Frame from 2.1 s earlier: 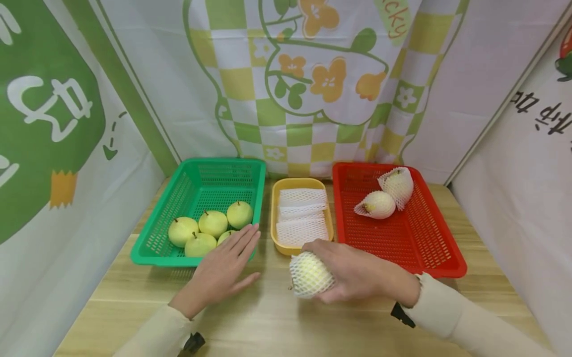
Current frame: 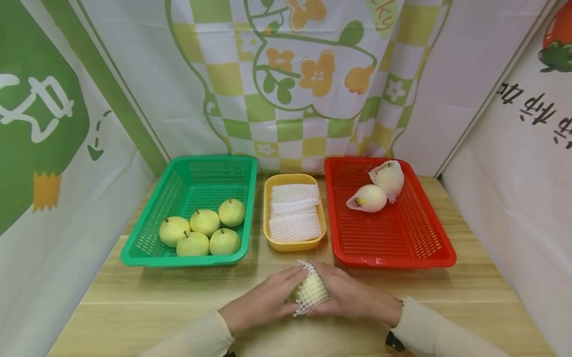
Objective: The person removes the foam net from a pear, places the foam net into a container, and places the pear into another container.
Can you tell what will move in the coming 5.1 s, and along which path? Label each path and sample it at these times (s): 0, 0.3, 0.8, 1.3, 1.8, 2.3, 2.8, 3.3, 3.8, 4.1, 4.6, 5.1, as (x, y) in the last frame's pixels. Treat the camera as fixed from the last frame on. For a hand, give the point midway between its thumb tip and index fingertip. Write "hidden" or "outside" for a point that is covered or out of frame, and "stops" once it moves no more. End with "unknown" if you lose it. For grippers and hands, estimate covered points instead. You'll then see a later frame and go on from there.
yellow pear: (307, 291) (302, 290) (297, 289) (276, 288) stops
white foam net: (310, 289) (312, 291) (311, 292) (314, 286) (318, 233) (292, 189) (283, 193) (284, 203) (284, 206) (296, 207) stops
left hand: (299, 284) (294, 284) (291, 283) (273, 285) (266, 283) stops
right hand: (295, 283) (294, 283) (292, 286) (302, 285) (305, 231) (290, 186) (286, 192) (277, 218) (284, 224) (282, 221) (290, 211) (314, 225)

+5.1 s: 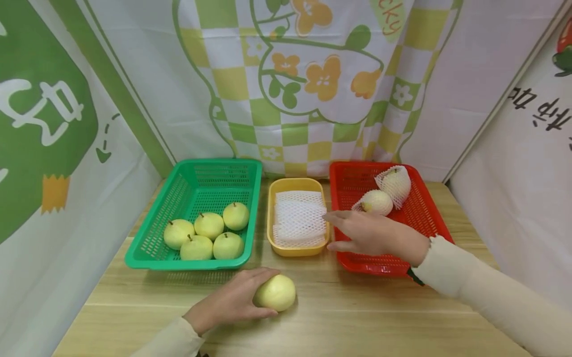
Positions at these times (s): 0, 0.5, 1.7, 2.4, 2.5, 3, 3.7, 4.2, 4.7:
yellow pear: (277, 293) (277, 294) (205, 207) (195, 201) (196, 203) (196, 209) (191, 211) stops
left hand: (272, 289) (272, 289) (202, 209) (192, 202) (193, 203) (193, 208) (192, 190) (231, 219) (253, 247)
right hand: (318, 230) (318, 244) stops

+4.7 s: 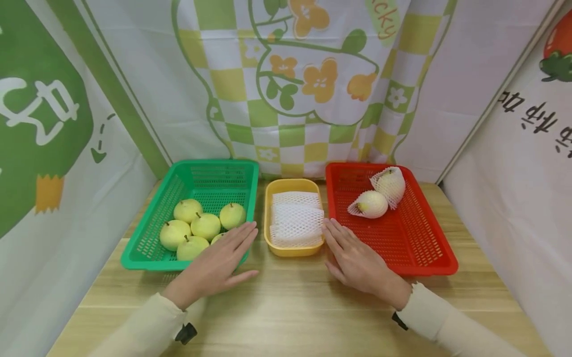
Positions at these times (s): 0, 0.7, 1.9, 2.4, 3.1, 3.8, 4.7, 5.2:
yellow pear: (372, 204) (372, 204) (367, 204) (361, 200) (361, 209) (360, 206) (317, 265) (296, 288)
white foam net: (368, 205) (368, 205) (361, 206) (355, 201) (356, 211) (356, 207) (312, 267) (294, 291)
right hand: (316, 244) (317, 242) (354, 203) (350, 202) (349, 211) (347, 207) (309, 258) (289, 283)

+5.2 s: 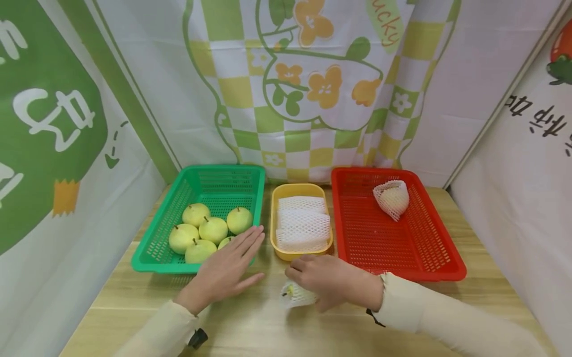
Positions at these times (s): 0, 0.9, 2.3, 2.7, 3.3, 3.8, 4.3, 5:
yellow pear: (302, 292) (299, 294) (301, 293) (295, 292) (291, 293) (284, 292) stops
white foam net: (299, 295) (295, 295) (299, 295) (299, 294) (297, 295) (299, 295) (320, 291) (323, 214)
left hand: (256, 253) (263, 262) (288, 289) (282, 287) stops
right hand: (295, 286) (290, 287) (291, 287) (292, 289) (289, 289) (297, 291) (319, 287) (321, 213)

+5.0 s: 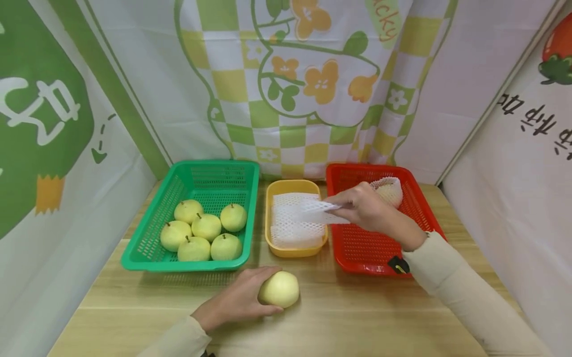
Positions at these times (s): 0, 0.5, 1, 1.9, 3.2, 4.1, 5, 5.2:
yellow pear: (281, 290) (280, 289) (281, 289) (281, 289) (281, 290) (282, 292) (241, 215) (226, 195)
white foam net: (320, 211) (299, 183) (288, 197) (289, 200) (295, 196) stops
left hand: (276, 286) (275, 285) (276, 286) (275, 285) (276, 285) (277, 288) (234, 216) (220, 197)
right hand: (317, 210) (299, 184) (288, 195) (283, 202) (318, 244) (317, 252) (318, 252) unknown

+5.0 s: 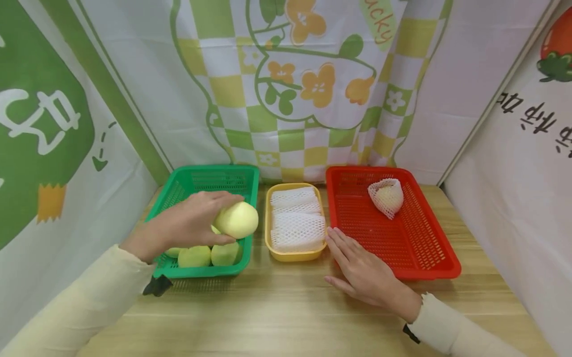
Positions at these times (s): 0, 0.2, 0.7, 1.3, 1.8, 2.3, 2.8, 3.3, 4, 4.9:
yellow pear: (238, 220) (223, 199) (212, 192) (216, 205) stops
left hand: (233, 220) (219, 201) (210, 193) (215, 203) (216, 206) (211, 185) (233, 224) (250, 252) stops

